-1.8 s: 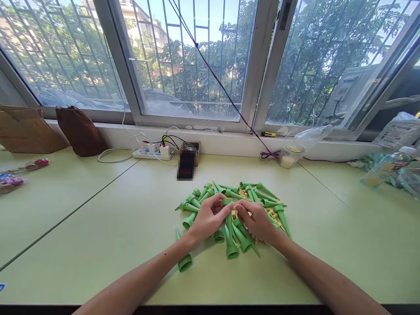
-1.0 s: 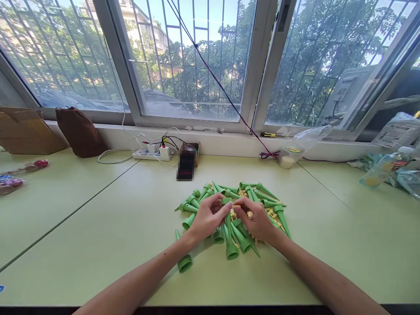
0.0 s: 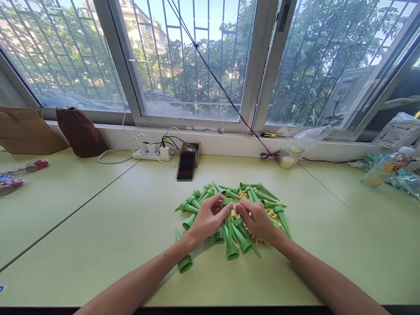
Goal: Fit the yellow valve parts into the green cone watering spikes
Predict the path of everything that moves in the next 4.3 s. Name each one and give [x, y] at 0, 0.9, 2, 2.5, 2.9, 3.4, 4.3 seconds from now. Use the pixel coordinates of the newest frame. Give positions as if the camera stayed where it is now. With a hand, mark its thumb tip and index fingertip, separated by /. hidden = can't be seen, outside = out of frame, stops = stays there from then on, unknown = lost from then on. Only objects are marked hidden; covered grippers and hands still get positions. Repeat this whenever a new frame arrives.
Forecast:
green cone watering spike: [229, 218] [229, 218] [229, 218] [235, 212] [233, 212] [231, 205] [224, 199]
small yellow valve part: [235, 207] [235, 206] [241, 200] [241, 200] [242, 199] hidden hidden
left hand: [237, 204]/[228, 209] [236, 207]/[231, 207] [245, 230]/[245, 198] [231, 216]/[243, 198] [228, 207]/[238, 199] [234, 209]/[236, 202] [228, 202]/[227, 200]
right hand: [237, 204]/[245, 218] [238, 205]/[246, 218] [242, 196]/[245, 213] [243, 196]/[246, 215] [246, 194]/[246, 208] [236, 208]/[235, 204] [238, 203]/[234, 205]

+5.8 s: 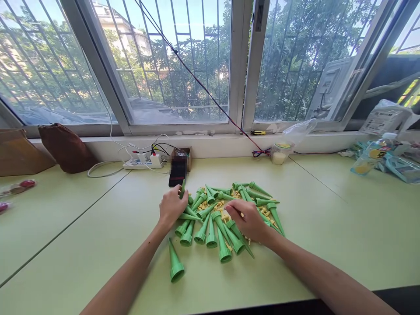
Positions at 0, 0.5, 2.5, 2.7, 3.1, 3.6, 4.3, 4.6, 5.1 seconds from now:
green cone watering spike: [182, 192] [179, 194] [178, 200] stops
right hand: [228, 206]/[229, 217] [228, 206]/[231, 218] [223, 209]/[231, 221] [223, 208]/[230, 221] [223, 209]/[231, 221] [223, 207]/[229, 219] [235, 200]/[233, 192] [235, 202]/[232, 195] [233, 206]/[231, 208]

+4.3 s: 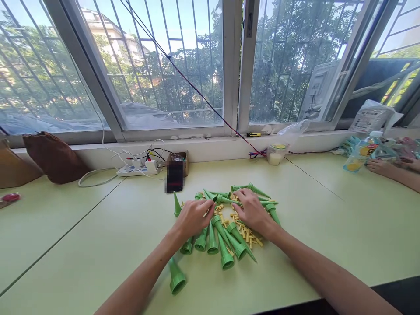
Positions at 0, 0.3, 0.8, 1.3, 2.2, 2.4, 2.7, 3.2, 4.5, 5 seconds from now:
green cone watering spike: [225, 200] [225, 200] [225, 200] [223, 203] [216, 196] [210, 194] stops
left hand: [213, 205]/[211, 211] [216, 207]/[213, 215] [220, 209]/[217, 217] [220, 206]/[222, 201] [216, 201]/[218, 200] [213, 199]/[215, 197] [212, 198]/[214, 194] [210, 196]/[212, 194] [211, 195]/[211, 197] [213, 196]/[212, 200]
right hand: [234, 203]/[232, 195] [234, 205]/[231, 199] [233, 210]/[231, 211] [232, 204]/[228, 207] [238, 200]/[235, 194] [229, 211]/[224, 208] [222, 230]/[216, 220] [224, 227]/[218, 219] [230, 218]/[224, 219] [231, 219]/[224, 222]

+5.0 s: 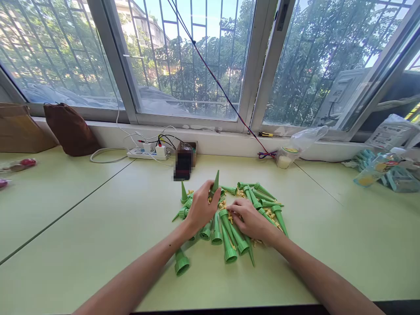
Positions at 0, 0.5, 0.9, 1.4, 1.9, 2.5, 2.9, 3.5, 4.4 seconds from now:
green cone watering spike: [215, 185] [217, 186] [223, 190] [224, 193] [223, 194] [225, 195] [226, 194] [222, 188] [225, 189]
small yellow valve part: hidden hidden [229, 216] [229, 216] [233, 207] [232, 198] [233, 199] [237, 194] [235, 195]
left hand: [220, 189]/[219, 192] [222, 190]/[220, 193] [227, 196]/[221, 200] [226, 198]/[223, 201] [226, 197]/[224, 199] [228, 199]/[225, 203] [230, 199]/[224, 205] [226, 193]/[222, 201] [229, 195]/[227, 200]
right hand: [233, 214]/[226, 215] [234, 210]/[231, 213] [234, 211]/[234, 213] [232, 212]/[234, 213] [233, 205]/[235, 209] [234, 199]/[235, 202] [234, 202]/[235, 202] [240, 199]/[234, 195] [239, 200]/[234, 197]

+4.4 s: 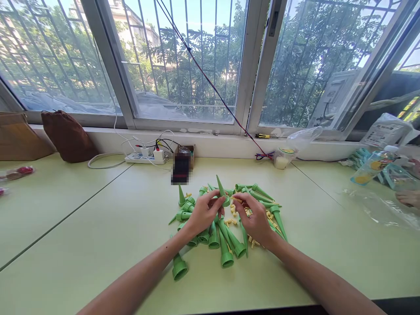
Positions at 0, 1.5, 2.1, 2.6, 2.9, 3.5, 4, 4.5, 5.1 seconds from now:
green cone watering spike: [222, 192] [226, 198] [228, 200] [229, 203] [231, 203] [231, 204] [229, 200] stops
left hand: [227, 198]/[225, 203] [227, 203]/[222, 212] [228, 206]/[226, 211] [228, 208]/[227, 212] [229, 210]/[233, 209] [229, 210]/[234, 208] [228, 206]/[227, 210] stops
right hand: [237, 202]/[232, 199] [235, 204]/[229, 205] [235, 204]/[231, 206] [236, 203]/[233, 209] [236, 203]/[235, 211] [236, 203]/[236, 212] [234, 205]/[232, 208] stops

